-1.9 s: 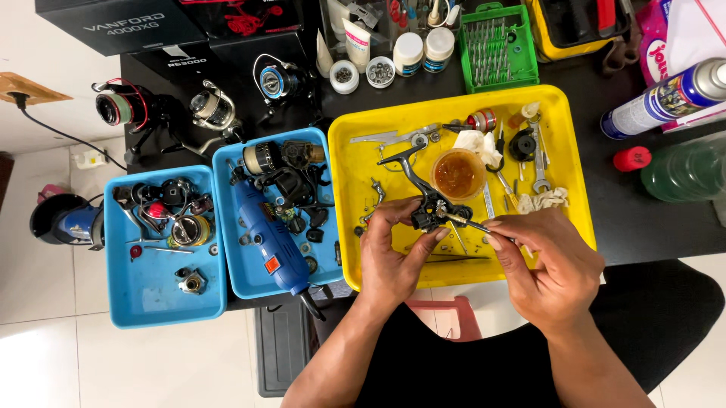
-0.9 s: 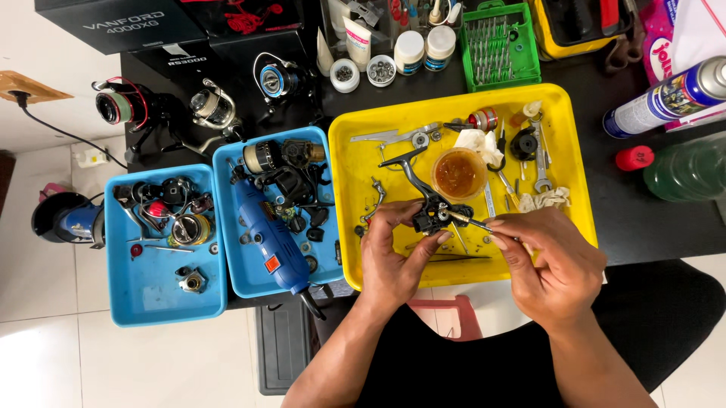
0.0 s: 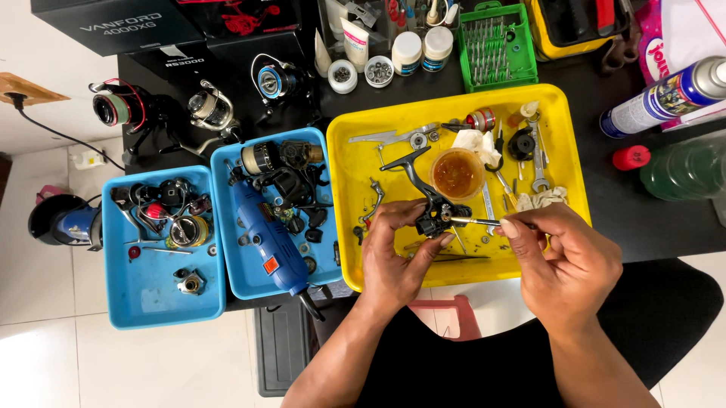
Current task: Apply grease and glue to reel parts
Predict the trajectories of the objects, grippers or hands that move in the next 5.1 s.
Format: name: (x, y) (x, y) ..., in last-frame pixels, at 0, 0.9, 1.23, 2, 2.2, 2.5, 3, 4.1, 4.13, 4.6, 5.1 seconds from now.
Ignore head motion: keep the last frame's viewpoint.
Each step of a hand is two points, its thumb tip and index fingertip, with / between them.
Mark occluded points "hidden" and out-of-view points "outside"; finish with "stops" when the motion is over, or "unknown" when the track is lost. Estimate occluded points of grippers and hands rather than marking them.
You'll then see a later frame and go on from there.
black fishing reel body: (434, 212) (432, 210) (426, 209) (420, 204) (424, 204) (433, 208) (434, 212) (438, 213) stops
thin black-handled brush: (485, 222) (494, 220) (491, 179) (488, 170) (508, 184) (480, 217) (481, 220) (484, 224) stops
left hand: (445, 239)/(418, 217) (441, 236)/(418, 208) (428, 232)/(409, 209) (429, 226)/(407, 198) (429, 228)/(409, 208) (439, 232)/(418, 206) (440, 237)/(420, 205) (444, 238)/(426, 205) (444, 238)/(426, 206) (444, 240)/(423, 213) (446, 240)/(423, 218)
right hand: (510, 223)/(519, 223) (524, 219)/(530, 220) (508, 172)/(513, 179) (502, 163)/(504, 167) (532, 175)/(533, 174) (498, 218)/(508, 216) (502, 224)/(508, 215) (506, 231)/(505, 226) (507, 231)/(506, 225) (509, 228)/(510, 222) (508, 223)/(517, 225)

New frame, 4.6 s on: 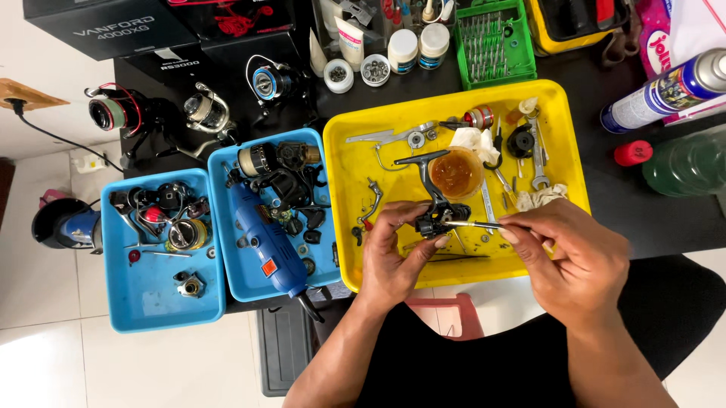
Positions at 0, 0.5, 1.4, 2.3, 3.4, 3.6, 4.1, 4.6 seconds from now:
black fishing reel body: (436, 214) (437, 217) (421, 205) (423, 201) (440, 208) stops
thin black-handled brush: (482, 226) (484, 223) (509, 187) (504, 173) (486, 219) (488, 215) (487, 217) (481, 227)
left hand: (441, 240)/(421, 213) (444, 241)/(420, 219) (429, 229)/(407, 202) (432, 224)/(412, 200) (447, 232)/(427, 204) stops
right hand: (507, 228)/(508, 222) (506, 222)/(515, 225) (535, 183)/(541, 192) (523, 165)/(524, 163) (506, 224)/(505, 217) (514, 221)/(511, 213) (508, 226)/(510, 215) (501, 237)/(503, 226)

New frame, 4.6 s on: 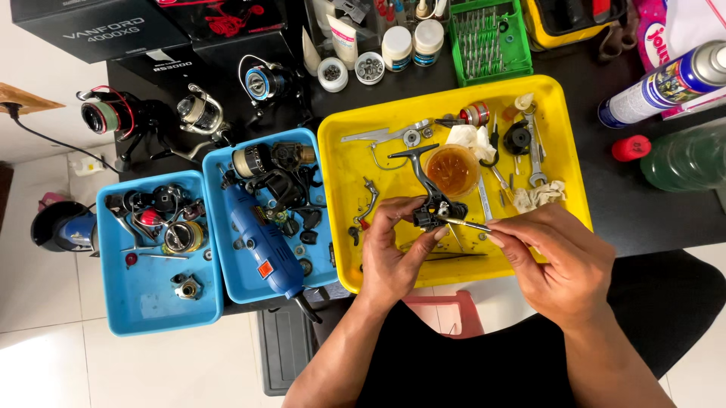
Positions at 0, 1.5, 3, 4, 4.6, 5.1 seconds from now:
black fishing reel body: (432, 207) (434, 209) (435, 211) (417, 200) (413, 199) (421, 199)
thin black-handled brush: (474, 226) (477, 222) (471, 232) (495, 178) (475, 169) (503, 173)
left hand: (442, 232)/(420, 204) (444, 234)/(422, 205) (444, 236)/(422, 208) (427, 222)/(404, 196) (422, 221)/(396, 195) (430, 221)/(408, 198)
right hand: (494, 235)/(496, 225) (504, 237)/(503, 223) (508, 248)/(489, 241) (515, 182)/(510, 181) (491, 168)/(478, 167) (526, 168)/(520, 170)

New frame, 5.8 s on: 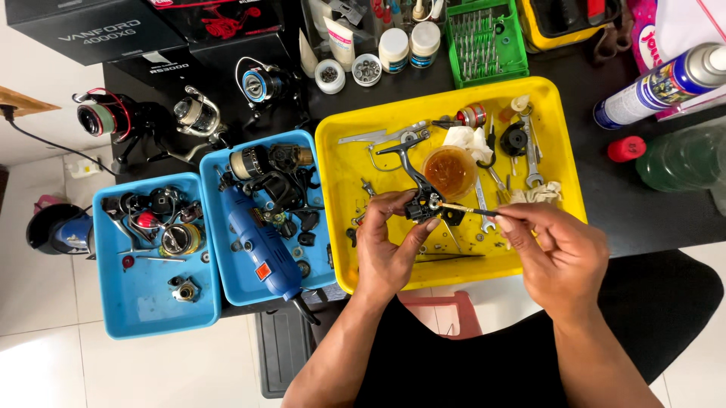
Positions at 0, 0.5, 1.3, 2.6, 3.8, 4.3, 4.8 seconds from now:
thin black-handled brush: (476, 211) (470, 211) (473, 219) (470, 230) (470, 225) (471, 223) (468, 230)
left hand: (433, 224)/(409, 198) (436, 226)/(412, 200) (437, 229)/(413, 210) stops
right hand: (501, 222)/(505, 209) (488, 219)/(491, 212) (500, 231)/(496, 224) (487, 241)/(489, 231) (490, 242)/(486, 236) (493, 239)/(488, 233) (491, 246)/(484, 239)

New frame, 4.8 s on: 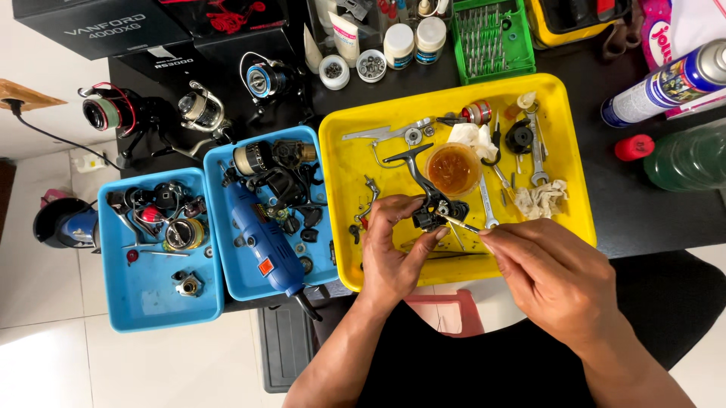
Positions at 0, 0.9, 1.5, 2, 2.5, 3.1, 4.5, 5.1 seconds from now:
thin black-handled brush: (470, 228) (473, 223) (474, 221) (474, 222) (472, 224) (473, 223) (481, 222) (488, 222)
right hand: (492, 244)/(485, 237) (495, 241)/(495, 227) (496, 240)/(495, 226) (498, 240)/(492, 225) (496, 239)/(492, 227) (498, 239)/(494, 224) (511, 240)/(503, 223) (527, 238)/(517, 224)

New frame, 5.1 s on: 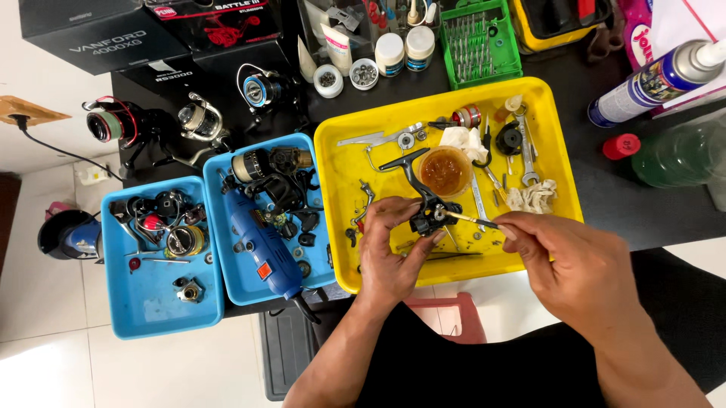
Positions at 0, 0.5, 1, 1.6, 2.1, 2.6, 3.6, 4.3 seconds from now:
black fishing reel body: (430, 212) (401, 201) (405, 221) (389, 232) (403, 208) (420, 188) (395, 205) (432, 215)
thin black-handled brush: (481, 222) (495, 181) (466, 189) stops
left hand: (438, 233)/(414, 213) (407, 223)/(386, 205) (404, 242)/(389, 208) (370, 250)/(385, 205) (378, 219)/(395, 187) (400, 205)/(419, 172) (386, 222)/(382, 191) (421, 234)/(419, 198)
right hand: (515, 234)/(505, 221) (518, 192)/(516, 185) (472, 194)/(482, 174) (482, 222)/(482, 204) (474, 239)/(471, 214) (473, 257)/(487, 240) (523, 204)/(531, 183) (526, 206)/(515, 179)

